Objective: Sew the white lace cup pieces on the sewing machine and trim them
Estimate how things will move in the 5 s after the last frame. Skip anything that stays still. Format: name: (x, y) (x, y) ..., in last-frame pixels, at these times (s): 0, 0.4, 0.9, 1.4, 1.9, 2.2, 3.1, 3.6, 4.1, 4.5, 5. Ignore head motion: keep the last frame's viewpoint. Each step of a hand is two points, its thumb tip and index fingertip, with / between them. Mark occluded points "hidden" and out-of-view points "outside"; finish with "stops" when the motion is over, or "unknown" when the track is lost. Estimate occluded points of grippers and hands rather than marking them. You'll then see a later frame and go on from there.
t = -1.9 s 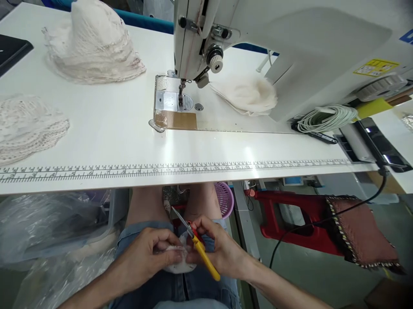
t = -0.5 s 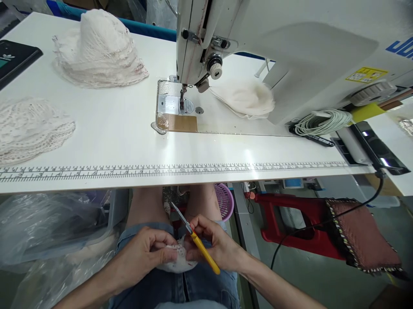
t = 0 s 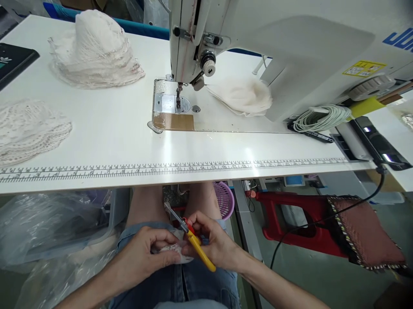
red and yellow scissors: (190, 235) (230, 209) (247, 149) (252, 151) stops
white lace cup piece: (179, 252) (183, 248) (175, 251) (170, 244) (171, 247) (170, 248) (162, 249) (154, 247) (153, 246) (142, 239) (158, 242)
left hand: (185, 252)/(184, 254) (183, 251)/(181, 257) (176, 245)/(176, 250) (169, 236)/(165, 247) (173, 252)/(169, 251) (168, 250)/(163, 256) (159, 250)/(156, 258) (137, 248)/(134, 258) (128, 248)/(122, 262) (147, 224)/(141, 230) (145, 227)/(144, 210)
right hand: (181, 263)/(191, 233) (225, 217)/(225, 204) (257, 155)/(255, 145) (177, 257)/(181, 243) (178, 255)/(179, 250) (182, 256)/(180, 249) (181, 254)/(179, 246) (184, 239)/(181, 237) (182, 221)/(181, 230) (149, 266)/(149, 228) (163, 225)/(163, 226)

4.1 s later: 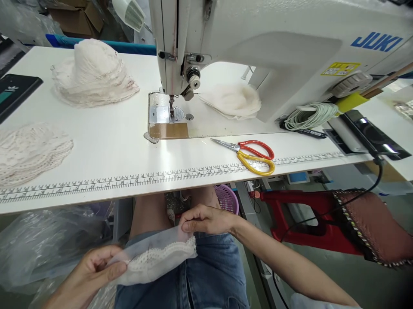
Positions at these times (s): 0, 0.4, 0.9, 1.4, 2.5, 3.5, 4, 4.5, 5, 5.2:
white lace cup piece: (155, 256) (144, 249) (159, 251) (162, 250) (167, 249) (170, 254) stops
left hand: (130, 259)/(124, 274) (147, 233)/(142, 240) (146, 237)/(144, 219) (161, 254)/(152, 259) (163, 255)/(158, 262) (160, 263)/(155, 277) (155, 275)/(162, 273) (150, 270)/(154, 278) (166, 262)/(151, 271) (166, 263)/(150, 273)
right hand: (182, 228)/(181, 237) (152, 276)/(150, 238) (163, 233)/(164, 234) (167, 251)/(169, 244) (171, 253)/(168, 246) (177, 254)/(175, 249) (178, 243)/(180, 243) (176, 244)/(178, 244) (170, 253)/(174, 253) (173, 264)/(174, 256)

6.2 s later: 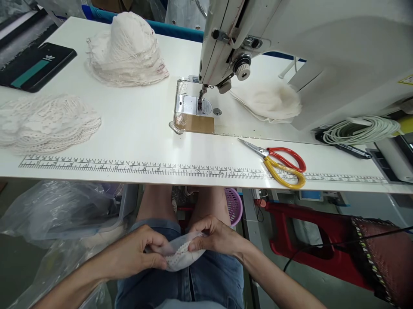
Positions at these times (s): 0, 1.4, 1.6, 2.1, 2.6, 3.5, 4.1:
white lace cup piece: (181, 252) (179, 250) (177, 251) (167, 236) (206, 203) (212, 237) (199, 243)
left hand: (169, 265)/(170, 272) (174, 259)/(166, 265) (173, 258)/(159, 262) (179, 220)/(158, 229) (101, 85)/(91, 95) (231, 219)/(208, 216) (212, 221)/(199, 225)
right hand: (188, 253)/(187, 247) (190, 252)/(185, 233) (190, 253)/(188, 227) (201, 217)/(199, 216) (234, 161)/(217, 139) (288, 173)/(277, 170) (208, 235)/(205, 243)

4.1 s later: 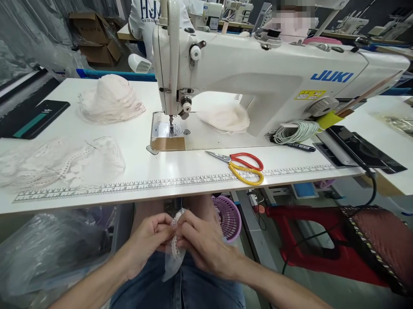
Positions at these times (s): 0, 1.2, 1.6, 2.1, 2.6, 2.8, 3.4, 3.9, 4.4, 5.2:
red and yellow scissors: (237, 164) (237, 164) (237, 164) (237, 164) (237, 164) (237, 164) (237, 164) (262, 151) stops
white lace cup piece: (174, 245) (183, 229) (182, 221) (183, 223) (185, 221) (186, 222) (187, 227) (187, 216) (198, 157) (178, 140)
left hand: (183, 223)/(177, 231) (184, 215)/(179, 222) (179, 211)/(172, 213) (175, 209)/(171, 212) (177, 209)/(173, 212) (179, 209)/(175, 214) (191, 214)/(180, 224) (195, 204)/(184, 207) (181, 140)/(172, 146) (169, 135)/(172, 139)
right hand: (181, 237)/(180, 245) (177, 280)/(190, 247) (162, 284)/(157, 282) (182, 231)/(171, 238) (185, 233)/(181, 241) (184, 234)/(182, 241) (246, 232)/(236, 230) (238, 166)/(235, 154) (197, 135)/(196, 136) (179, 147)/(177, 136)

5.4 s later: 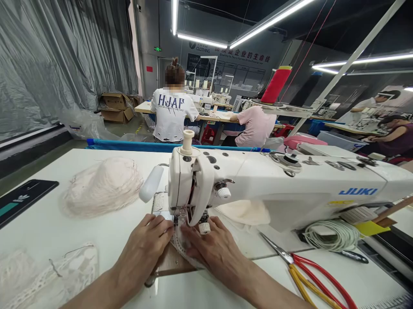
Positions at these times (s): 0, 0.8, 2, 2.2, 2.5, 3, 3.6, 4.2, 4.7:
white lace cup piece: (181, 240) (183, 234) (181, 234) (180, 235) (181, 232) (181, 228) (183, 226) outside hidden
left hand: (169, 231)/(175, 239) (170, 238)/(179, 246) (176, 244)/(184, 244) (170, 235)/(182, 236) (166, 236)/(181, 230) (164, 236)/(180, 234) (155, 229)/(174, 224) (165, 275)/(160, 276) unknown
right hand: (188, 249)/(183, 233) (190, 254)/(184, 258) (175, 285)/(183, 249) (175, 268)/(181, 240) (179, 270)/(179, 242) (179, 273)/(184, 252) (178, 255)/(184, 233) (188, 270)/(189, 262) unknown

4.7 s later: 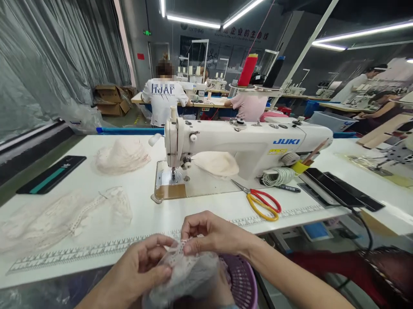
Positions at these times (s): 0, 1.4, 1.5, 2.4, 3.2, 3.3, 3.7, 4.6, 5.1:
white lace cup piece: (184, 275) outside outside outside outside outside outside outside outside
left hand: (175, 267)/(176, 250) outside outside outside outside outside outside outside outside
right hand: (185, 254)/(187, 244) outside outside outside outside outside outside outside outside

